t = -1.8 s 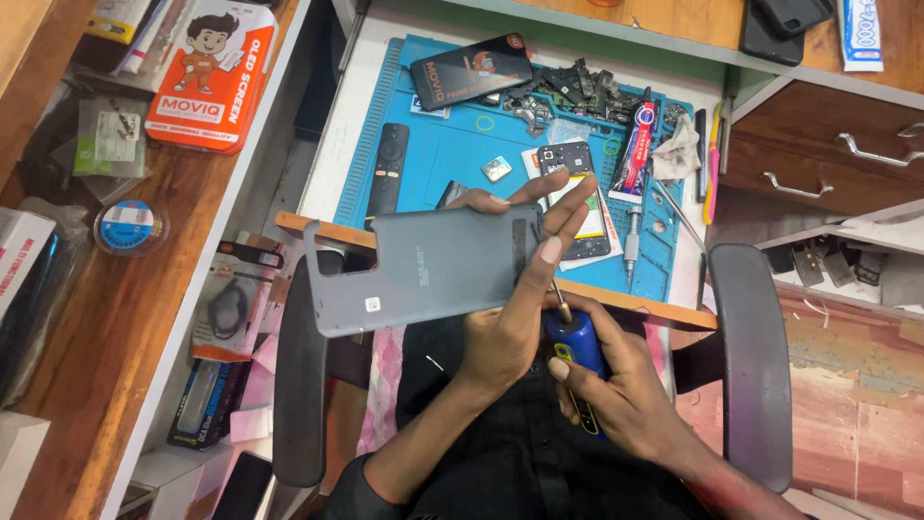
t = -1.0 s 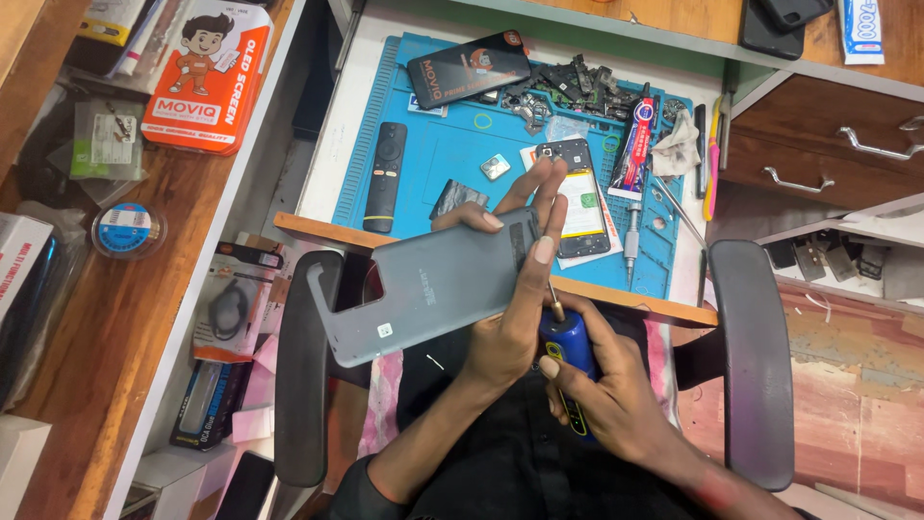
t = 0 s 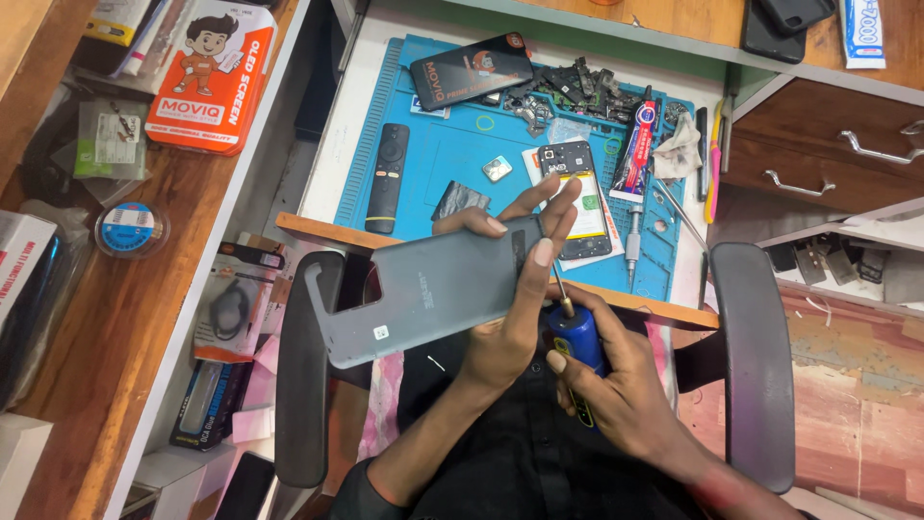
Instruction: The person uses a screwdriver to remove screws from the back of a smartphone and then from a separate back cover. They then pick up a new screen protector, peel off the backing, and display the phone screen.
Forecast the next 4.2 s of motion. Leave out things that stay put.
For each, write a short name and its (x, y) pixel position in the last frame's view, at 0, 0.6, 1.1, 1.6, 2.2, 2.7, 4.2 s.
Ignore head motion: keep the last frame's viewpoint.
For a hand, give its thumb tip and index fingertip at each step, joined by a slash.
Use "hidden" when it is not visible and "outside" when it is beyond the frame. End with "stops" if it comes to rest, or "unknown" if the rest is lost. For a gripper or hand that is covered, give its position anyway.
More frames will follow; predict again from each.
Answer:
grey phone back cover: (429, 289) (420, 234) (456, 215) stops
blue electric screwdriver: (577, 350) (613, 326) (606, 355) (575, 360) (573, 367) (572, 373) (682, 485)
left hand: (541, 248)/(536, 216) (519, 243)/(509, 210) (472, 220)/(420, 172) (558, 251)/(594, 253) (529, 277)/(553, 275) (547, 259)/(574, 258) (508, 431)/(528, 408)
right hand: (552, 357)/(552, 294) (582, 340)/(589, 275) (614, 304)/(570, 298) (576, 298)/(553, 262) (549, 322)/(529, 303) (560, 307)/(546, 302) (614, 443)/(645, 491)

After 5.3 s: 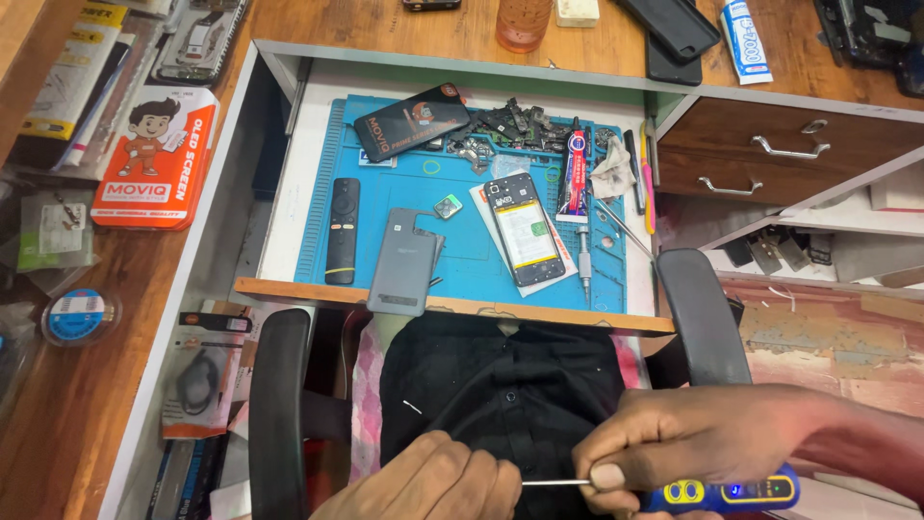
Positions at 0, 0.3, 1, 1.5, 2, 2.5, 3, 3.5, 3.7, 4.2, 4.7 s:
blue electric screwdriver: (707, 494) (692, 404) (690, 393) (687, 384) (715, 354) (747, 319) (707, 400) (736, 330) (749, 298) (844, 333) (873, 137)
left hand: (502, 463)/(492, 465) (484, 441)/(474, 437) (501, 395)/(492, 364) (519, 379)/(523, 320) (502, 432)/(493, 396) (502, 384)/(481, 359) (486, 430)/(512, 408) (501, 409)/(478, 393) (511, 324)/(494, 299) (548, 322)/(544, 297) (577, 360)/(575, 350)
right hand: (590, 484)/(639, 515) (601, 462)/(576, 419) (588, 378)/(603, 365) (604, 357)/(648, 393) (633, 423)/(630, 415) (683, 353)/(632, 315) (644, 424)/(705, 463) (650, 434)/(620, 398) (669, 308)/(630, 268) (752, 264)/(781, 309) (854, 105)/(846, 68)

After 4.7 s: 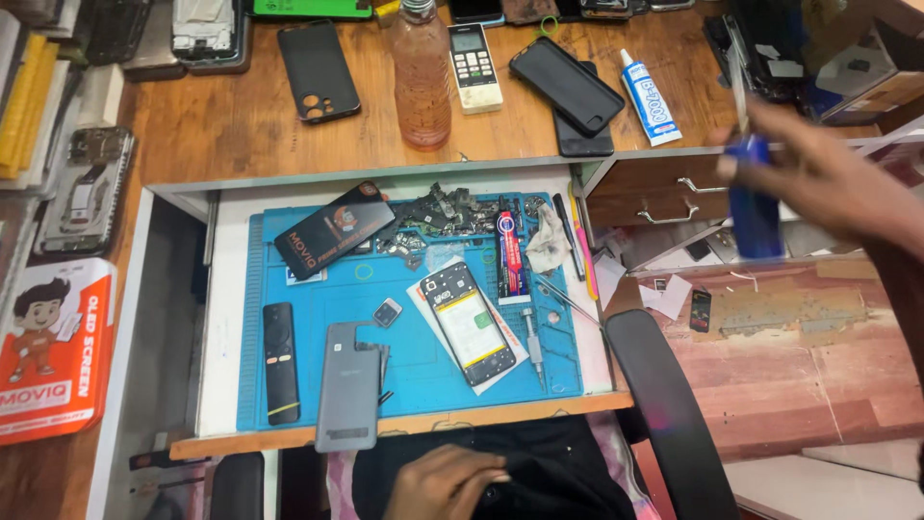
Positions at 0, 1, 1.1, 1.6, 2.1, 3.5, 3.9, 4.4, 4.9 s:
grey phone back cover: (349, 387) (351, 333) (348, 349) (332, 367) stops
blue electric screwdriver: (752, 195) (703, 52) (694, 74) stops
smartphone with printed screen film: (468, 324) (468, 324) (468, 324) (452, 291) (485, 276) (495, 303) (491, 309) (491, 339) (503, 394)
left hand: (500, 467)/(497, 455) (383, 347)/(364, 329) (358, 352)/(333, 333) (367, 343)/(365, 325) (411, 316)/(402, 281) (440, 330)/(419, 274) (442, 341)/(418, 285) (509, 489)/(399, 346) outside/(409, 446)
right hand: (726, 173)/(717, 131) (695, 48)/(700, 53) (625, 133)/(628, 137) (422, 320)/(442, 257) (475, 264)/(456, 247) (538, 278)/(465, 290) (538, 277)/(458, 289) (558, 314)/(463, 326) (566, 390)/(487, 416)

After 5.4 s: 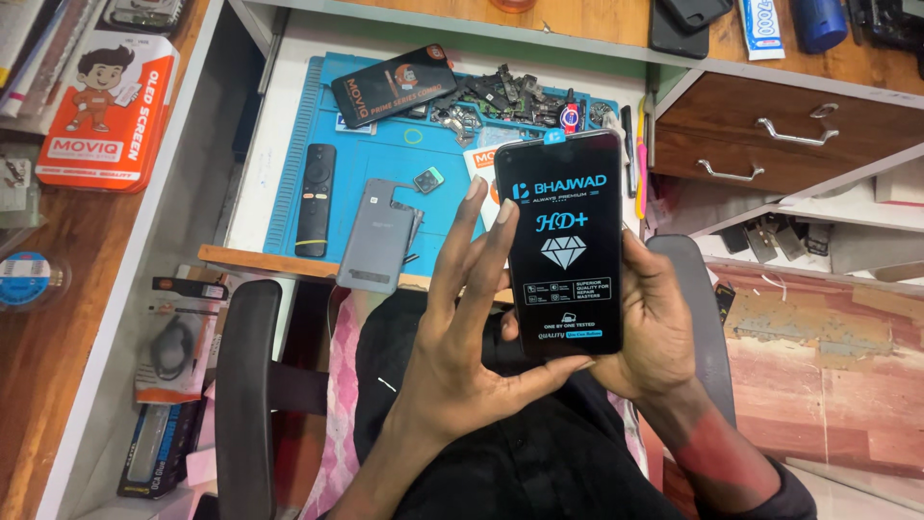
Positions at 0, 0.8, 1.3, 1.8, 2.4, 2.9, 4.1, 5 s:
smartphone with printed screen film: (563, 246) (533, 254) (517, 258) (522, 260) (547, 280) (534, 275) (520, 273) (504, 285)
left hand: (588, 369)/(506, 211) (585, 371)/(564, 225) (572, 359)/(540, 225) (577, 367)/(548, 238) (598, 410)/(505, 225) (588, 375)/(497, 180) (571, 365)/(507, 187) (576, 350)/(491, 179)
right hand: (639, 234)/(565, 220) (595, 246)/(560, 207) (568, 252)/(542, 215) (580, 258)/(548, 216) (595, 299)/(578, 232) (565, 303)/(551, 225) (550, 308)/(550, 251) (554, 288)/(538, 240)

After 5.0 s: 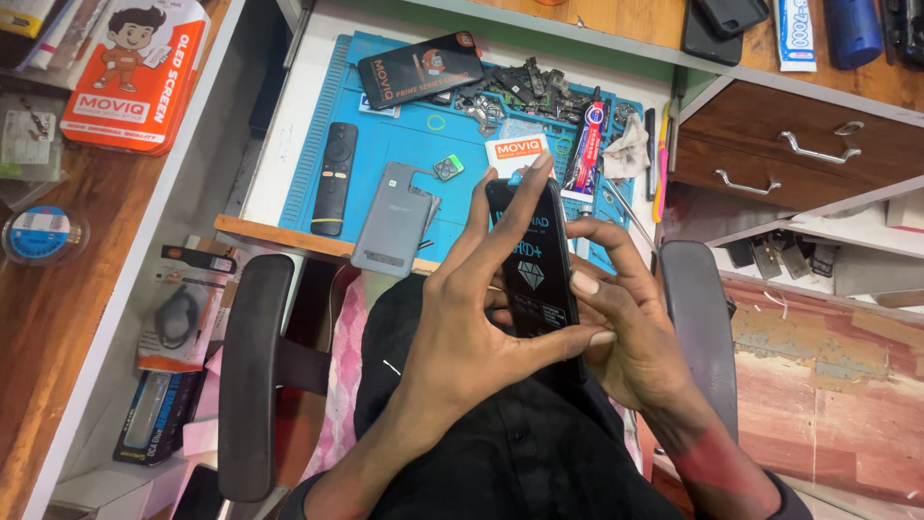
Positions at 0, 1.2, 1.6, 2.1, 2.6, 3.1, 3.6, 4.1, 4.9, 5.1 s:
smartphone with printed screen film: (533, 272) (532, 275) (522, 279) (544, 263) (555, 262) (578, 266) stops
left hand: (604, 342)/(536, 160) (601, 335)/(545, 169) (585, 335)/(534, 180) (562, 316)/(481, 165) (501, 279)/(484, 205) (527, 316)/(507, 210) (512, 310)/(503, 204) (496, 306)/(497, 204) (506, 320)/(499, 209) (516, 320)/(522, 225)
right hand: (581, 280)/(568, 231) (578, 279)/(570, 229) (561, 283)/(556, 235) (600, 253)/(567, 210) (626, 252)/(573, 200) (598, 291)/(613, 205) (648, 290)/(622, 204) (658, 310)/(625, 207) (653, 321)/(627, 211) (619, 319)/(634, 212)

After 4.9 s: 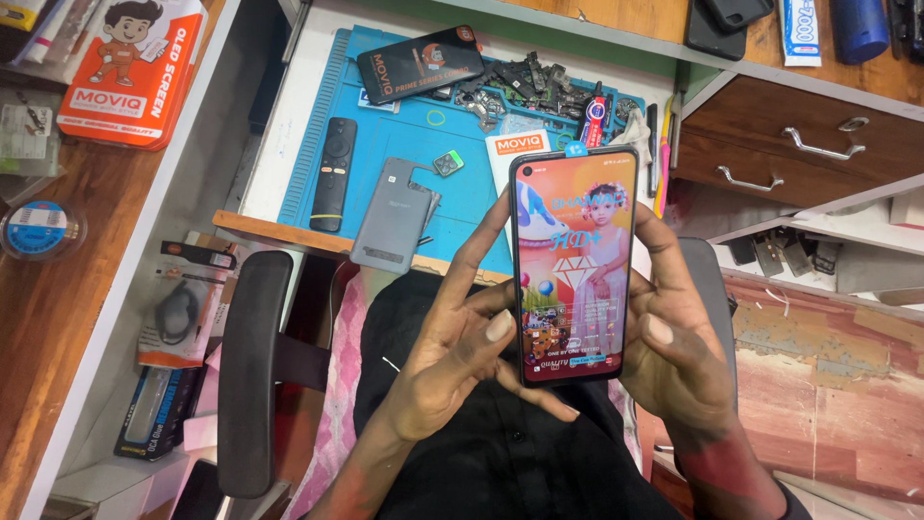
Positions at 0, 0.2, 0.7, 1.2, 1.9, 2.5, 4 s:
smartphone with printed screen film: (573, 267) (576, 266) (584, 288) (578, 290) (578, 290) (568, 313) (533, 294)
left hand: (503, 315)/(498, 204) (513, 315)/(521, 221) (527, 329)/(549, 254) (515, 322)/(546, 250) (516, 326)/(542, 252) (519, 312)/(560, 255) (467, 269)/(530, 242)
right hand: (652, 318)/(627, 207) (619, 315)/(634, 208) (610, 278)/(633, 198) (709, 297)/(656, 232) (643, 304)/(623, 210) (657, 314)/(638, 215) (654, 221)/(643, 161)

